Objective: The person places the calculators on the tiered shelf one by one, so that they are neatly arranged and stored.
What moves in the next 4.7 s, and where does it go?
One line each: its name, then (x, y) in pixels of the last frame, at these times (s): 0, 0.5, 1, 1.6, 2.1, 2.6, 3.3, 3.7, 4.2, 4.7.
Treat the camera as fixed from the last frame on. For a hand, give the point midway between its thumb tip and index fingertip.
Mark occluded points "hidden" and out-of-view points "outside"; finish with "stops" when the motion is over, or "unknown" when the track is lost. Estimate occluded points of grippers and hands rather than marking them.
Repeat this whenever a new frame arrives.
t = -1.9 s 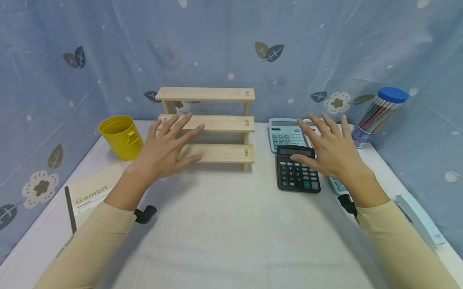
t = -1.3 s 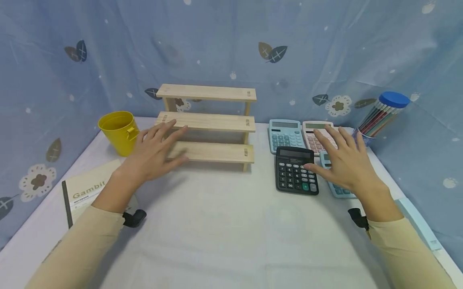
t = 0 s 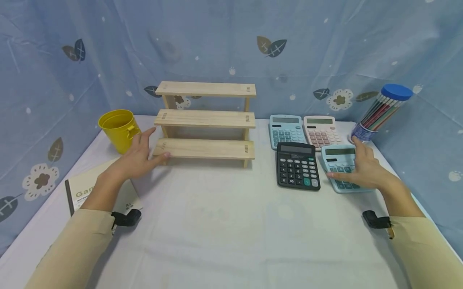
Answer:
light blue calculator: (346, 168) (343, 168) (341, 165) (334, 146) (319, 132) (294, 119) (264, 97) (252, 93) (237, 92) (225, 87)
right hand: (344, 157) (345, 160) (344, 157) (341, 140) (327, 127) (306, 114) (273, 93) (259, 89) (245, 87) (231, 84)

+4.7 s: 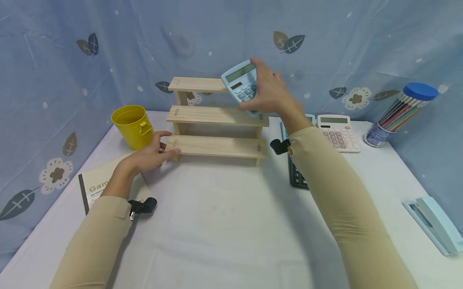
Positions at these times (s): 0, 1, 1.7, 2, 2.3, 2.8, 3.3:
light blue calculator: (245, 85) (234, 82) (222, 79) (214, 77) (206, 77) (201, 76) (200, 76)
right hand: (246, 81) (232, 85) (221, 85) (212, 84) (205, 81) (199, 79) (199, 78)

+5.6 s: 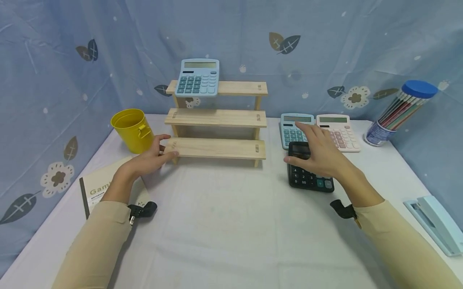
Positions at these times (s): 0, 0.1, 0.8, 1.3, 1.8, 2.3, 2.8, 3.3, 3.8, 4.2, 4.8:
black calculator: (310, 167) (310, 167) (310, 167) (308, 166) (310, 166) (310, 163) (309, 150) (305, 137) (292, 124) (282, 107) (266, 89)
right hand: (293, 141) (295, 144) (306, 155) (302, 159) (308, 163) (317, 157) (319, 147) (314, 133) (301, 120) (288, 104) (271, 86)

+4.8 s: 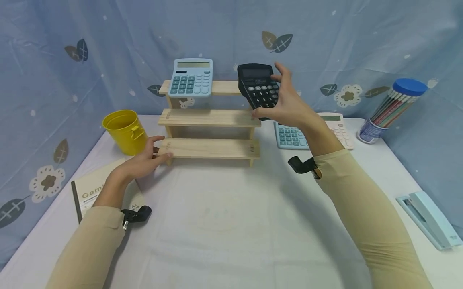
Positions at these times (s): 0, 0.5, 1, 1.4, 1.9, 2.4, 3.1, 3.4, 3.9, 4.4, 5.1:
black calculator: (260, 88) (246, 79) (237, 79) (236, 81) (239, 80) (233, 78) stops
right hand: (265, 86) (250, 76) (237, 74) (234, 78) (239, 79) (232, 77) (230, 77) (231, 75) (241, 80) (256, 97) (286, 105)

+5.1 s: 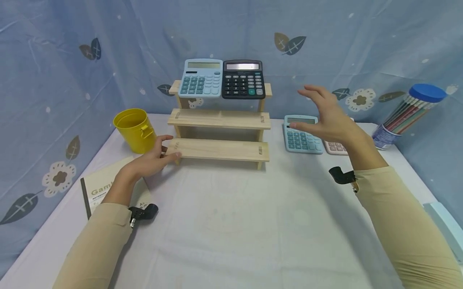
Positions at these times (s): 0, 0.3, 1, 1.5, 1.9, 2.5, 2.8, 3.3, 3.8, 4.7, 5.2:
pink calculator: (339, 141) (339, 141) (339, 141) (339, 141) (339, 141) (340, 136) (341, 135) (343, 132) (345, 121) (336, 121) (315, 127)
right hand: (297, 108) (307, 112) (325, 121) (333, 123) (338, 124) (340, 130) (340, 131) (345, 125) (349, 115) (338, 116) (313, 123)

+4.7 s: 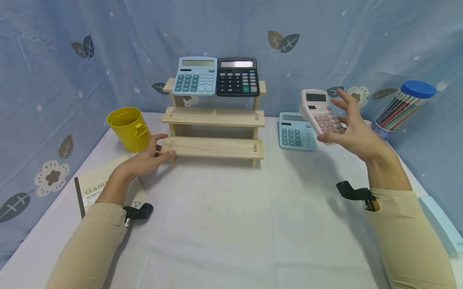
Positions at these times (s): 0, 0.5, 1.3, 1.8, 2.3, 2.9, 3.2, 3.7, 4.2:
pink calculator: (323, 116) (299, 120) (263, 124) (246, 123) (235, 120) (223, 116) (218, 115) (210, 115) (198, 113)
right hand: (331, 113) (306, 120) (268, 126) (250, 123) (238, 120) (222, 120) (216, 121) (213, 120) (204, 116)

